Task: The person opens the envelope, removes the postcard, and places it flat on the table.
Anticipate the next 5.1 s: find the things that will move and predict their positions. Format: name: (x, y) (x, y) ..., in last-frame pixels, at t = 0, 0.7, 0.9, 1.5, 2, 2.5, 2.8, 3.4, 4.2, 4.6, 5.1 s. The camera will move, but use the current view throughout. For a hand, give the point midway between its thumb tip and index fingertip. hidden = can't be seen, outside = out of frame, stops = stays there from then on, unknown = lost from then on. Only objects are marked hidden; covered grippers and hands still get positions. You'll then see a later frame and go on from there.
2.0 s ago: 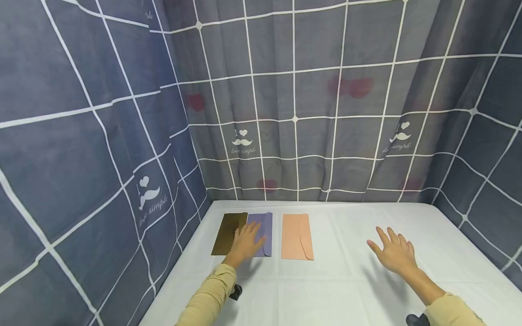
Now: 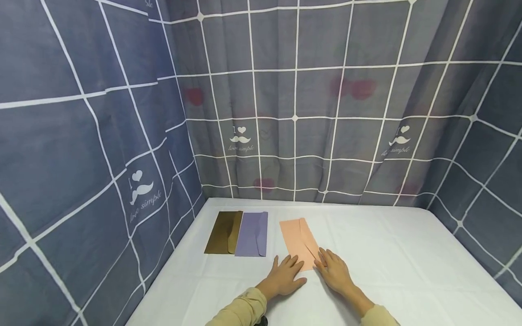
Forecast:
peach envelope: (299, 243) (307, 253) (306, 252) (308, 254) (309, 258) (311, 259) stops
left hand: (304, 274) (309, 284) (305, 273) unknown
right hand: (318, 258) (317, 262) (318, 262) (316, 260) (316, 260) (317, 259) (318, 258) (319, 258) (332, 256) (340, 262) (335, 265)

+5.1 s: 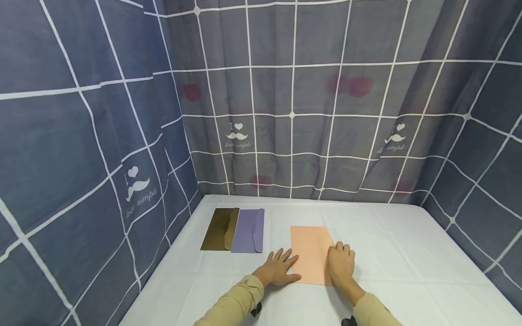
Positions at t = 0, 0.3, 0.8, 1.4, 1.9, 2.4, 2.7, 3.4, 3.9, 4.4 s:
cream postcard with dark lettering: hidden hidden hidden hidden (323, 245) (325, 244) (326, 245) (328, 248) (333, 250) (341, 251)
right hand: (331, 261) (329, 266) (320, 257) (318, 260) (325, 253) (330, 252) (329, 253) (336, 255) (344, 255) (355, 256)

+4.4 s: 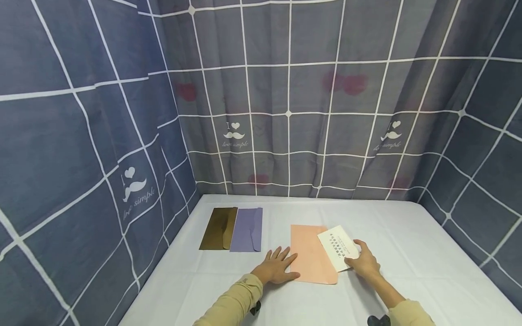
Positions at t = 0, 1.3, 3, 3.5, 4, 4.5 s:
peach envelope: hidden hidden (311, 254) (318, 251) (336, 254) (347, 254)
cream postcard with dark lettering: (338, 248) (372, 253) (403, 259) stops
right hand: (352, 253) (387, 263) (423, 275) stops

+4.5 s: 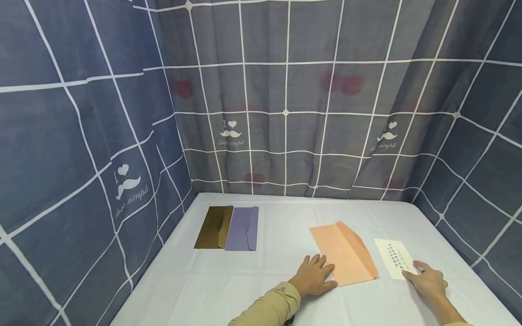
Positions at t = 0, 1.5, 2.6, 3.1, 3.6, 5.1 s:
peach envelope: (342, 254) (360, 255) (366, 256) stops
purple envelope: (242, 228) (242, 228) (242, 228) (242, 228) (242, 229) (281, 243)
cream postcard with dark lettering: (396, 259) (407, 262) stops
left hand: (337, 278) (357, 282) (340, 257) (297, 237) (258, 240) (296, 263)
right hand: (414, 273) (420, 273) (418, 261) (373, 235) (324, 238) (305, 254)

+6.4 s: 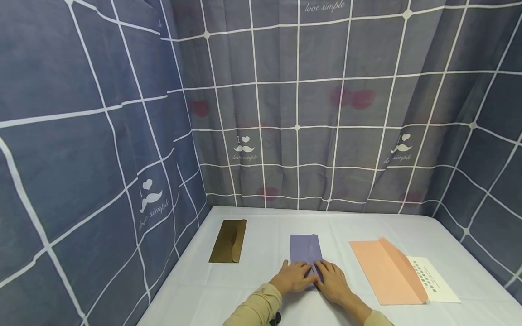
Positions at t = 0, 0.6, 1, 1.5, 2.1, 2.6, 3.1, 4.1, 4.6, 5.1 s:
left hand: (314, 275) (303, 272) stops
right hand: (314, 274) (313, 274) (313, 277) (314, 276) (314, 271) (316, 270) (325, 268) (324, 277) stops

